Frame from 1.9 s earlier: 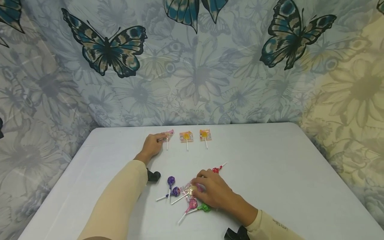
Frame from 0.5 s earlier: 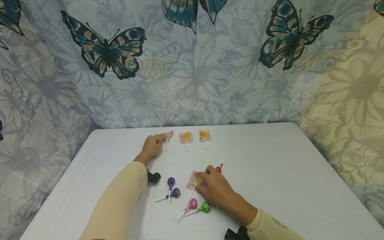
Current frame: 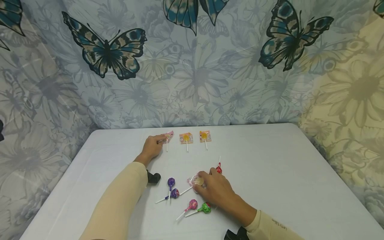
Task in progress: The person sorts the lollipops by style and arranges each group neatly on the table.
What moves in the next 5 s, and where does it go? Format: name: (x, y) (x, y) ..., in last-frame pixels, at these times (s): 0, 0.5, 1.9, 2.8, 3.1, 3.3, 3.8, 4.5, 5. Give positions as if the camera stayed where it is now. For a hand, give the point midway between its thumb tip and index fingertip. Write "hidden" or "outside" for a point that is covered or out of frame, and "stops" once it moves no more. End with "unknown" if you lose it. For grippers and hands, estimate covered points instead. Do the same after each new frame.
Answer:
flat yellow lollipop in pink wrapper: (196, 181) (196, 180) (193, 176) (212, 148) (218, 136) (220, 131) (224, 123) (224, 128) (220, 132)
right hand: (201, 182) (201, 180) (198, 177) (219, 147) (225, 135) (228, 129) (230, 120) (230, 126) (227, 130)

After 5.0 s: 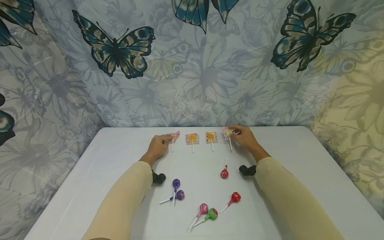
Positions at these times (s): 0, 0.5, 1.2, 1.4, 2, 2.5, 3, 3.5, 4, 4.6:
left hand: (175, 139) (175, 139) (175, 138) (175, 138) (174, 138) (169, 133) (167, 133) (171, 146) (174, 162) (176, 169)
right hand: (235, 132) (236, 134) (236, 136) (235, 136) (236, 136) (240, 134) (244, 134) (243, 144) (238, 164) (236, 184)

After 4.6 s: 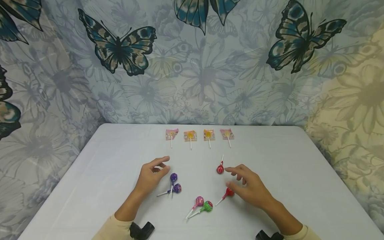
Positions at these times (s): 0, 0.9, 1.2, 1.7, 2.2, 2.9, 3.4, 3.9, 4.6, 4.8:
round purple lollipop: (173, 179) (174, 179) (174, 179) (167, 168) (164, 156) stops
round red lollipop: (229, 193) (229, 193) (228, 192) (229, 193) (229, 193) (228, 192) (228, 192) (227, 188) (218, 173) (211, 165)
left hand: (174, 164) (179, 175) (180, 177) (173, 167) (169, 154) stops
right hand: (231, 178) (232, 194) (231, 194) (232, 193) (232, 194) (231, 194) (232, 193) (231, 189) (222, 173) (214, 166)

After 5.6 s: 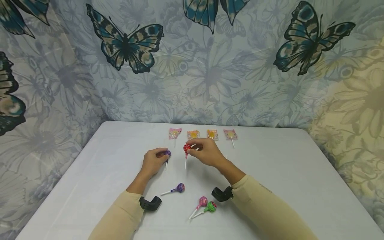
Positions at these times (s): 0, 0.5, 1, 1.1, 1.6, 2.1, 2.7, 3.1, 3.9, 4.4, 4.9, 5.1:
round red lollipop: (187, 149) (180, 153) (178, 156) stops
right hand: (192, 148) (185, 151) (183, 154) (183, 154) (183, 154) (182, 154) (183, 153) (186, 148) (212, 150) (225, 160) (227, 166) (226, 169)

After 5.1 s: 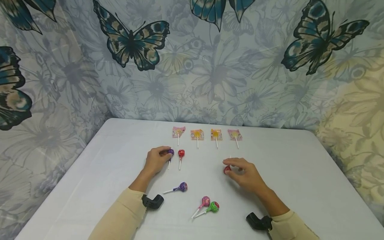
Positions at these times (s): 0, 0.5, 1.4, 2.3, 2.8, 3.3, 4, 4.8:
round red lollipop: (227, 169) (227, 172) (228, 164) (224, 153) (208, 145) (198, 143) (194, 151) (193, 155)
right hand: (230, 169) (232, 173) (233, 165) (228, 154) (214, 143) (203, 141) (199, 148) (198, 153)

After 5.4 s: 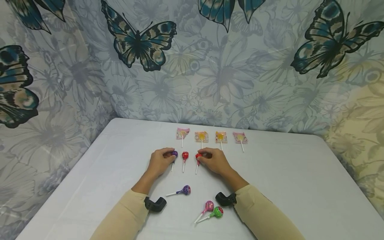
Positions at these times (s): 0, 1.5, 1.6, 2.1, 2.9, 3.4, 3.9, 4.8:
round purple lollipop: (185, 191) (185, 191) (185, 191) (185, 191) (185, 191) (185, 191) (186, 190) (195, 178)
right hand: (203, 156) (214, 154) (215, 156) (205, 168) (190, 188) (190, 190) (190, 191) (195, 178)

